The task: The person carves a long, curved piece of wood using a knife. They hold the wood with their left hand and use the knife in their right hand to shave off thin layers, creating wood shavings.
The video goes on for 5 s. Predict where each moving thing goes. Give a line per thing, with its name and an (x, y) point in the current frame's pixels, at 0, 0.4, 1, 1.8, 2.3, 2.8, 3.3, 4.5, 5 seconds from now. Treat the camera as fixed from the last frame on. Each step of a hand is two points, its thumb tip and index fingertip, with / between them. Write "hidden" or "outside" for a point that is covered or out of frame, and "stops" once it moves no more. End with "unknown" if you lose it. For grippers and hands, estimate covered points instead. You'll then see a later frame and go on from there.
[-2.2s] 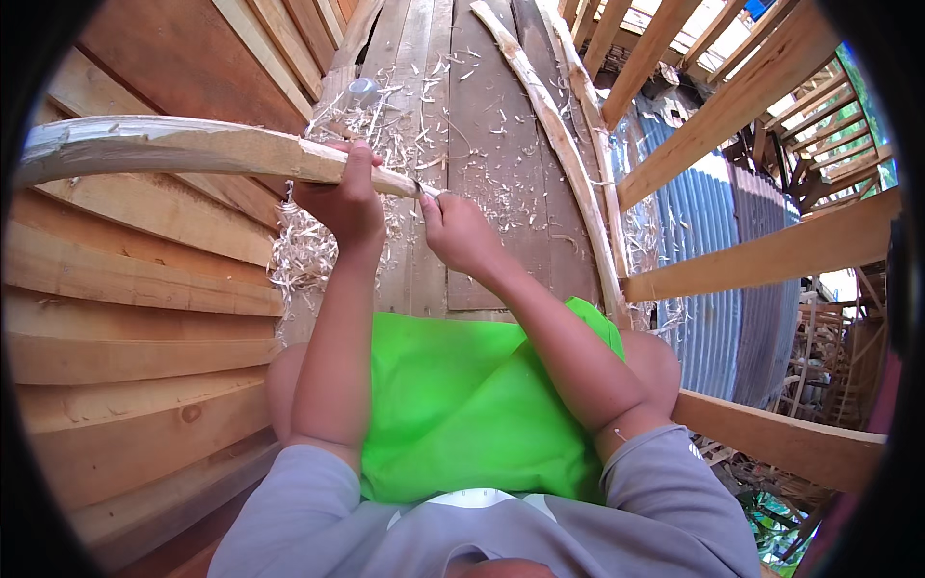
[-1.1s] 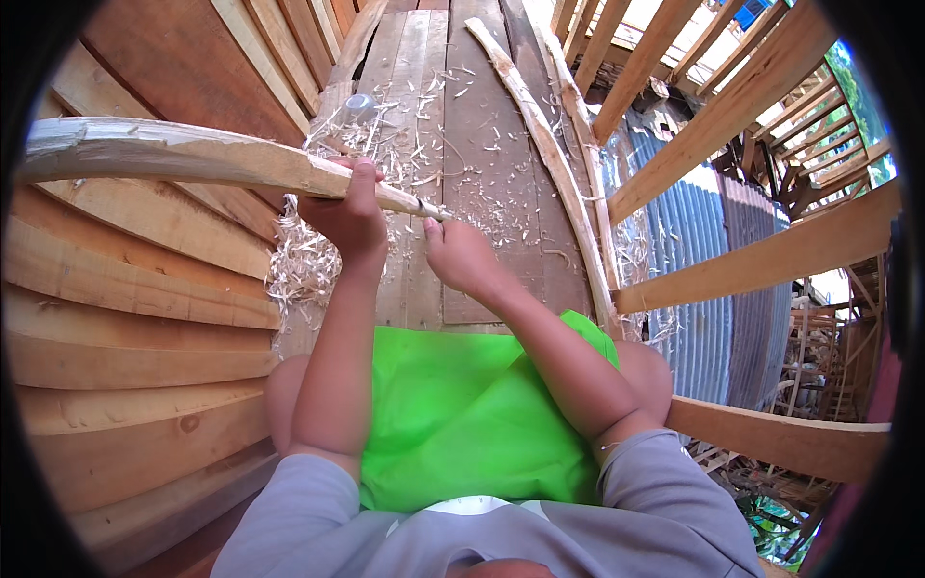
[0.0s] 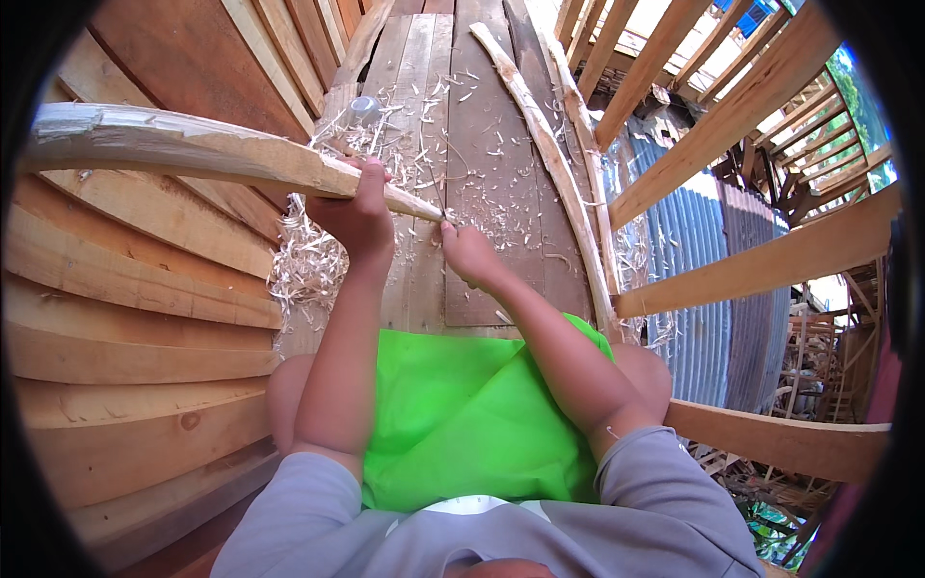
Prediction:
long curved piece of wood: (277, 162) (279, 161) (283, 166) (298, 180) (291, 180) (291, 183) (276, 164) (265, 178) (255, 194)
carving knife: (444, 217) (444, 215) (444, 218) (450, 219) (446, 217) (456, 213) (458, 227) (454, 222) (422, 221)
left hand: (373, 164)/(363, 164) (372, 163)/(366, 168) (370, 165)/(357, 168) (388, 180)/(381, 179) (371, 178)/(375, 182) (372, 179)/(362, 179) (373, 168)/(361, 169) (313, 148)/(315, 146) (309, 182)/(310, 174)
right hand: (443, 223)/(451, 249) (441, 223)/(451, 251) (451, 232)/(459, 259) (452, 222)/(462, 250) (443, 221)/(458, 241) (462, 223)/(472, 236) (460, 223)/(459, 237) (457, 223)/(457, 237) (445, 217)/(449, 239)

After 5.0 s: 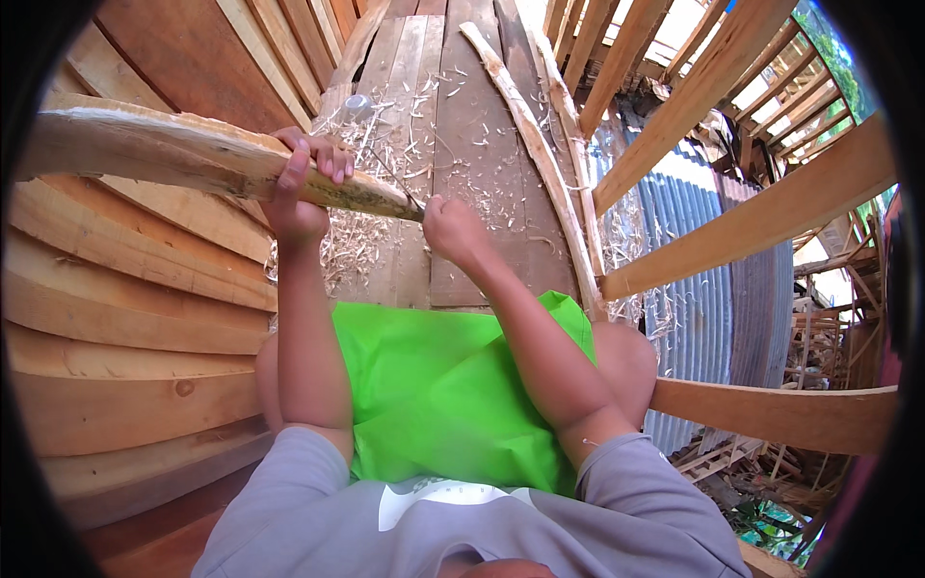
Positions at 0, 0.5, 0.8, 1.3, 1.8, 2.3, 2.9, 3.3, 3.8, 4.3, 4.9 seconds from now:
long curved piece of wood: (253, 163) (248, 164) (248, 160) (253, 153) (261, 156) (259, 155) (269, 151) (271, 148) (263, 149) (266, 135) (269, 143)
carving knife: (413, 202) (410, 200) (415, 201) (428, 204) (453, 214) (445, 210) (456, 214) (458, 214) (458, 210) (478, 194) (492, 198)
left hand: (299, 153)/(301, 148) (302, 152)/(300, 148) (312, 153)/(308, 146) (320, 144)/(308, 138) (325, 142)/(314, 136) (325, 143)/(312, 136) (337, 141)/(322, 133) (340, 144)/(325, 134) (341, 145)/(326, 137) (353, 151)/(344, 137) (345, 151)/(344, 134)
right hand: (434, 197)/(441, 220) (428, 200)/(431, 218) (433, 208)/(435, 223) (439, 205)/(442, 231) (468, 205)/(471, 227) (456, 200)/(463, 229) (467, 208)/(471, 234) (468, 204)/(472, 230) (474, 202)/(485, 223) (497, 192)/(508, 210) (489, 197)/(492, 204)

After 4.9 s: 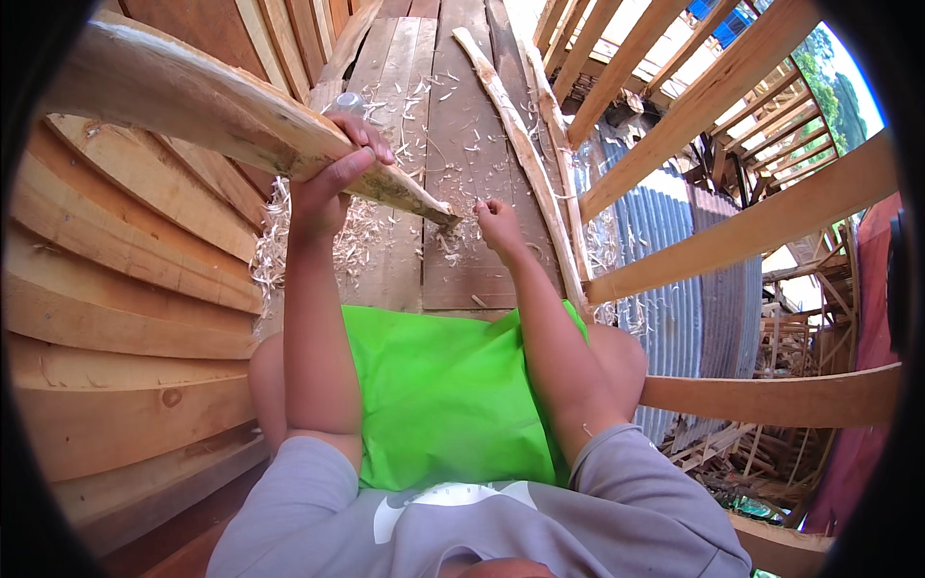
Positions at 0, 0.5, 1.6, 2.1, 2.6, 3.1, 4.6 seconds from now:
long curved piece of wood: (282, 134) (284, 115) (289, 133) (299, 136) (295, 135) (227, 151) (179, 205)
carving knife: (476, 204) (465, 221) (464, 222) (458, 212) (484, 208) (490, 234) (489, 289)
left hand: (364, 150)/(362, 133) (350, 141)/(342, 105) (387, 175)/(373, 71) (384, 133)/(332, 103) (381, 121)/(348, 99) (291, 112)/(258, 99) (213, 155)/(180, 126)
right hand: (473, 203)/(475, 210) (455, 235)/(459, 237) (447, 244)/(459, 243) (447, 239)/(451, 216) (465, 241)/(477, 217) (492, 247)/(498, 246) (489, 275)/(483, 264)

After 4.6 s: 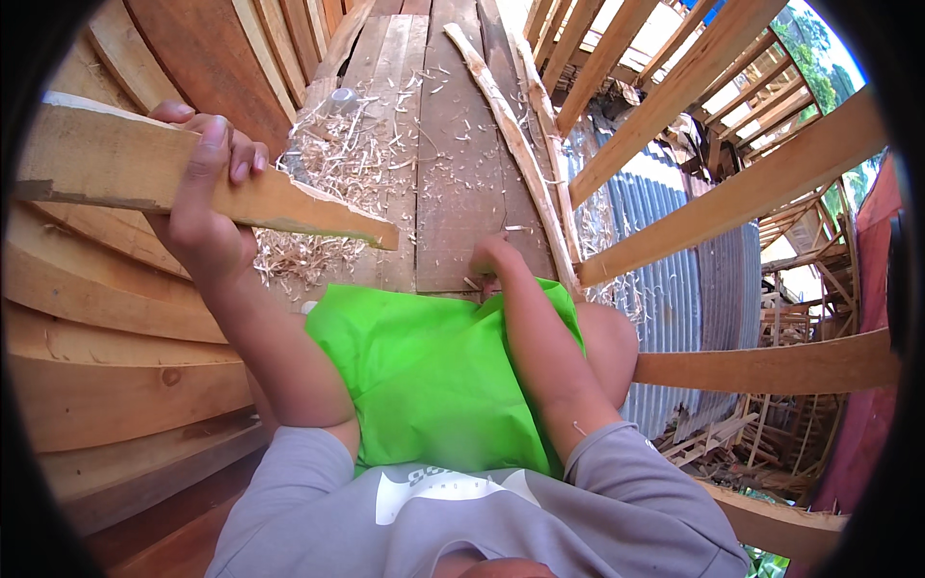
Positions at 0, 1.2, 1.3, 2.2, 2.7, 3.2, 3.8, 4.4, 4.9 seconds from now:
carving knife: (484, 275) (443, 241) (448, 241) (418, 254) (411, 257) (428, 228) (436, 219) (446, 219) (425, 228)
left hand: (220, 129)/(191, 106) (223, 128)/(205, 104) (223, 128)/(204, 103) (212, 135)/(191, 106) (215, 133)/(193, 106) (213, 131)/(193, 103) (202, 141)/(181, 112) stops
right hand: (484, 261)/(478, 251) (447, 249)/(450, 233) (454, 246)/(457, 235) (421, 272)/(422, 252) (409, 269)/(416, 262) (424, 252)/(430, 244) (417, 241)/(424, 229) (438, 225)/(449, 218) (425, 236)/(425, 238)

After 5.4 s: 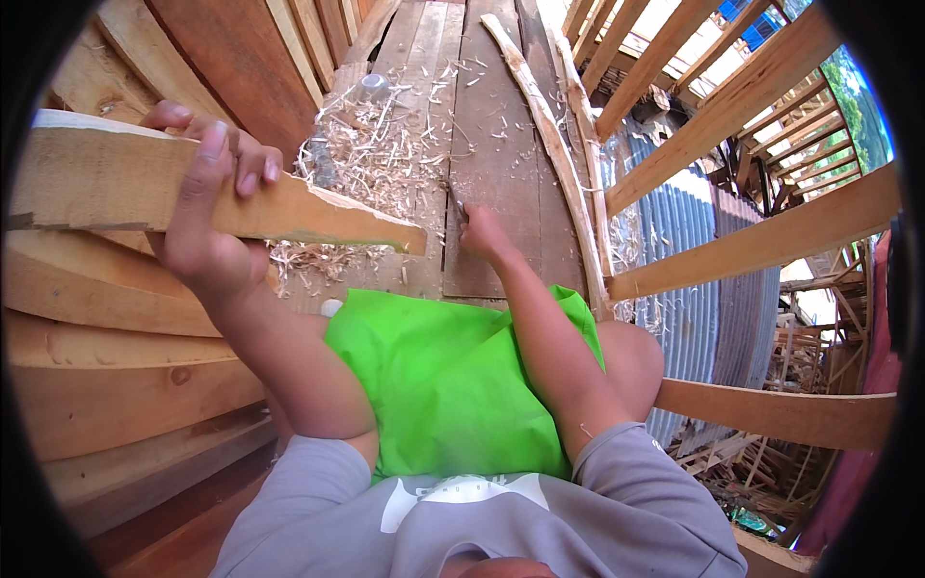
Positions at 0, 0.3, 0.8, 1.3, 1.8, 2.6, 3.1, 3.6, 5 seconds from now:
long curved piece of wood: (199, 188) (206, 179) (197, 181) (198, 176) (197, 175) (178, 191) stops
carving knife: (461, 208) (510, 195) (503, 187) (461, 198) (458, 209) (446, 231) (448, 227) (445, 224) (415, 273)
left hand: (217, 134)/(192, 99) (223, 129)/(199, 94) (221, 135)/(197, 100) (226, 135)/(202, 97) (226, 130)/(205, 91) (204, 141)/(185, 104) (196, 149)/(181, 108) (197, 153)/(183, 109) (201, 147)/(183, 107)
right hand: (473, 224)/(471, 212) (491, 219)/(496, 209) (497, 211)/(499, 198) (481, 214)/(475, 204) (471, 226)/(468, 220) (443, 268)/(443, 245) (436, 265)/(443, 244) (439, 253)/(438, 226) (401, 321)/(411, 291)

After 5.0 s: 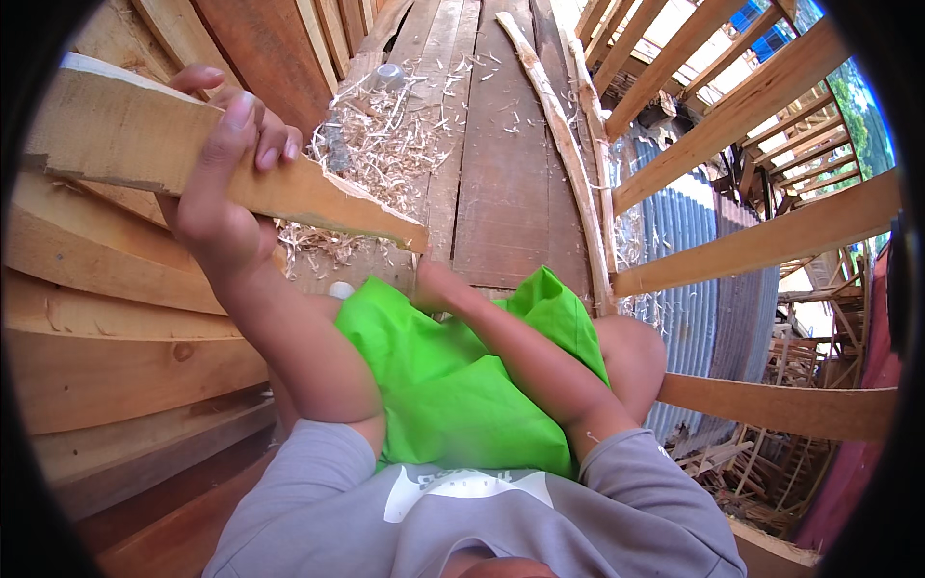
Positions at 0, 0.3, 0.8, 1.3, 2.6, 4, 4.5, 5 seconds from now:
long curved piece of wood: (207, 158) (209, 153) (205, 159) (211, 155) (212, 157) (273, 97) (306, 84) (303, 84)
carving knife: (422, 260) (444, 257) (441, 260) (410, 270) (438, 241) (480, 181) (439, 211) (447, 215)
left hand: (237, 107)/(219, 67) (238, 105)/(221, 64) (236, 112)/(219, 66) (242, 106)/(226, 62) (240, 106)/(222, 66) (340, 87)/(321, 52) (366, 83)/(345, 41) (364, 97)/(338, 52)
right hand: (407, 308)/(417, 279) (404, 318)/(427, 285) (389, 314)/(407, 293) (392, 302)/(422, 260) (428, 256)/(441, 247) (477, 203)/(483, 204) (439, 222)/(445, 228) (451, 204)/(456, 238)

